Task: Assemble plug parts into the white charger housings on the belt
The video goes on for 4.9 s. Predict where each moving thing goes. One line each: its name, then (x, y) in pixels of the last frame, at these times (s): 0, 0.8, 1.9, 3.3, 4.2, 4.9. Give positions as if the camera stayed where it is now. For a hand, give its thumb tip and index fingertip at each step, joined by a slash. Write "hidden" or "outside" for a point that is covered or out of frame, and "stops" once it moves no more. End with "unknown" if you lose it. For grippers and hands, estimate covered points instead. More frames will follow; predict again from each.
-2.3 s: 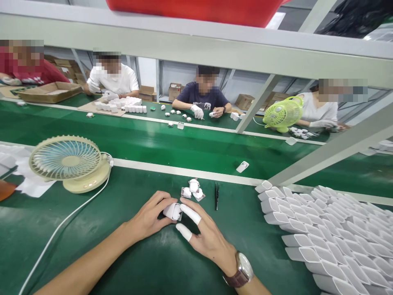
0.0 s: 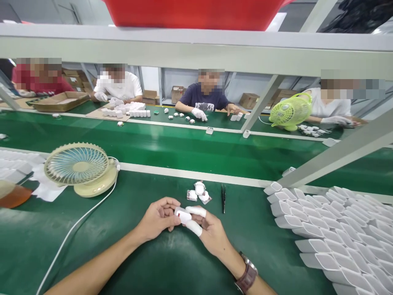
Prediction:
white charger housing: (182, 215) (177, 159) (219, 163) stops
white charger housing: hidden hidden (284, 215) (195, 215) (176, 205) (171, 204)
white plug circuit module: (200, 189) (200, 189) hidden (202, 192) (189, 221) (188, 219)
left hand: (181, 218)/(181, 206) (171, 157)/(166, 157) (273, 214)/(272, 214) (183, 217)/(195, 207) (174, 210)/(180, 194) (173, 210)/(176, 190)
right hand: (187, 222)/(185, 208) (188, 223)/(185, 210) (193, 221)/(189, 218) (205, 199)/(203, 185) (192, 229)/(186, 212) (193, 226)/(185, 210)

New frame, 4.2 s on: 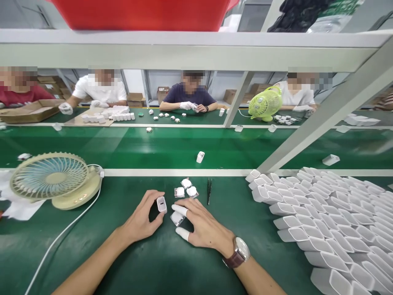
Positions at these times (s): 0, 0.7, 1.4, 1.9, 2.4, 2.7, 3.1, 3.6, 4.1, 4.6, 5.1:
white charger housing: (161, 204) (156, 204) (160, 208) (159, 209) (160, 211) (159, 210) (163, 211) (165, 212) (165, 216) (163, 211) (161, 210)
white plug circuit module: (177, 217) (175, 215) (172, 209) (168, 210) (167, 211) (167, 210) (166, 213) (168, 214) hidden hidden hidden
left hand: (160, 209)/(165, 193) (160, 210)/(161, 189) (160, 212)/(166, 197) (160, 212)/(165, 191) (161, 215)/(166, 192) (162, 214)/(167, 192) (166, 221)/(169, 196) (166, 220)/(170, 215) (169, 228)/(172, 206) (169, 217)/(168, 199) (169, 220)/(167, 197)
right hand: (178, 225)/(171, 209) (180, 222)/(171, 208) (181, 214)/(171, 202) (179, 219)/(170, 203) (178, 220)/(168, 203) (178, 220)/(168, 203) (174, 221)/(167, 202) (175, 219)/(166, 211) (173, 214)/(172, 208) (171, 219)/(169, 205) (169, 221)/(168, 202)

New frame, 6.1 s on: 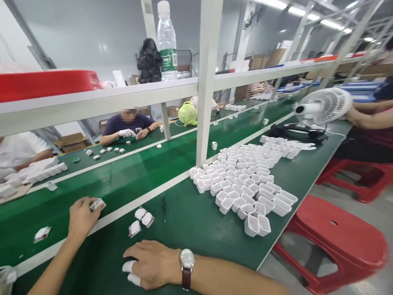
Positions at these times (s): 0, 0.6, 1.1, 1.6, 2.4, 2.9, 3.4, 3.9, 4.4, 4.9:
white charger housing: (97, 205) (160, 171) stops
white charger housing: hidden (202, 188) (177, 197) (111, 244) (106, 256) (109, 258) (110, 261) stops
white plug circuit module: (147, 219) hidden hidden hidden (142, 237) (136, 246) (137, 247) (137, 246) (132, 257) (134, 245)
white plug circuit module: (42, 234) (42, 234) (42, 234) (42, 234) (42, 234) (42, 234) (42, 234) (135, 189) (148, 218) (150, 217)
left hand: (103, 198)/(99, 200) (199, 196)/(203, 187) (173, 200)/(171, 202) (102, 260)/(105, 256) (107, 266)/(106, 244) (111, 264)/(108, 241) (109, 231)/(109, 217) (136, 188)/(134, 182) (141, 222)/(146, 206) (113, 265)/(113, 242)
right hand: (128, 280)/(133, 266) (131, 269)/(136, 267) unknown

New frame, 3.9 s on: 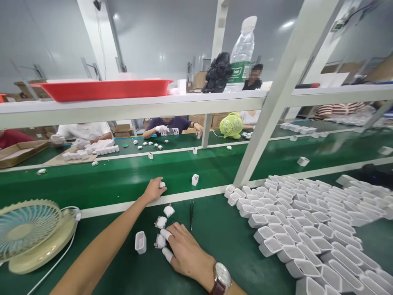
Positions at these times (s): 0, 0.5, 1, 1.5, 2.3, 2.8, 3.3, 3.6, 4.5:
white charger housing: (141, 242) (141, 242) (141, 242) (141, 243) (140, 244) (146, 250) (146, 245) (144, 245) (135, 245)
white plug circuit module: (160, 241) (155, 250) (160, 239) (151, 241) (149, 243) (152, 252) (152, 250) (151, 250) hidden
white plug circuit module: (162, 185) (175, 221) stops
left hand: (168, 186)/(167, 179) (171, 220)/(177, 206) (141, 247)/(143, 226) (142, 249)/(146, 227) (144, 251)/(147, 229) (149, 263)/(151, 242) (145, 257)/(149, 253) (145, 257)/(150, 252) (143, 250)/(145, 230)
right hand: (167, 249)/(162, 241) (161, 262)/(161, 250) (164, 247)/(158, 239) (159, 249)/(148, 229) (156, 253)/(147, 229) (156, 253)/(148, 244) (158, 254)/(147, 248) (155, 254)/(145, 248) (148, 257)/(145, 237)

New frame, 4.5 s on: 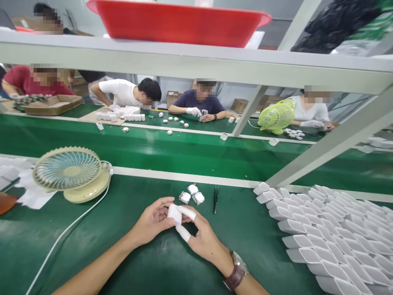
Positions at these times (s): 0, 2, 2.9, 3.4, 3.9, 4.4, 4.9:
white charger housing: (174, 214) (205, 164) stops
white charger housing: hidden (256, 193) (178, 213) stops
white plug circuit module: (198, 197) hidden (192, 212) (184, 213) stops
left hand: (174, 218)/(174, 201) (253, 201)/(248, 199) (176, 217)/(179, 199) stops
right hand: (178, 225)/(176, 208) (207, 204)/(203, 203) (195, 218)/(189, 199) (192, 220)/(186, 200) stops

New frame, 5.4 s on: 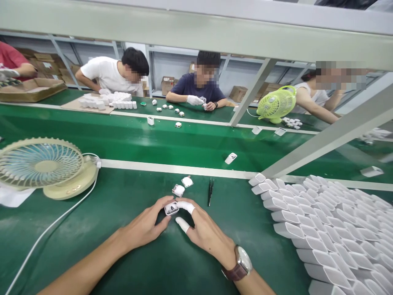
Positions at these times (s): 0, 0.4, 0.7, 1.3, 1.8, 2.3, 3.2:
white charger housing: (171, 208) (171, 210) (171, 210) (171, 213) (171, 215) (169, 208) (162, 207)
left hand: (169, 217)/(174, 197) (167, 215)/(172, 210) (167, 215)/(171, 213) (169, 217)/(169, 199) (158, 202)/(163, 194) (170, 216)/(169, 197) (160, 196)/(163, 193)
right hand: (180, 217)/(175, 201) (179, 218)/(171, 208) (178, 218)/(169, 208) (178, 220)/(167, 208) (176, 221)/(166, 211) (174, 220)/(174, 197) (174, 217)/(172, 197)

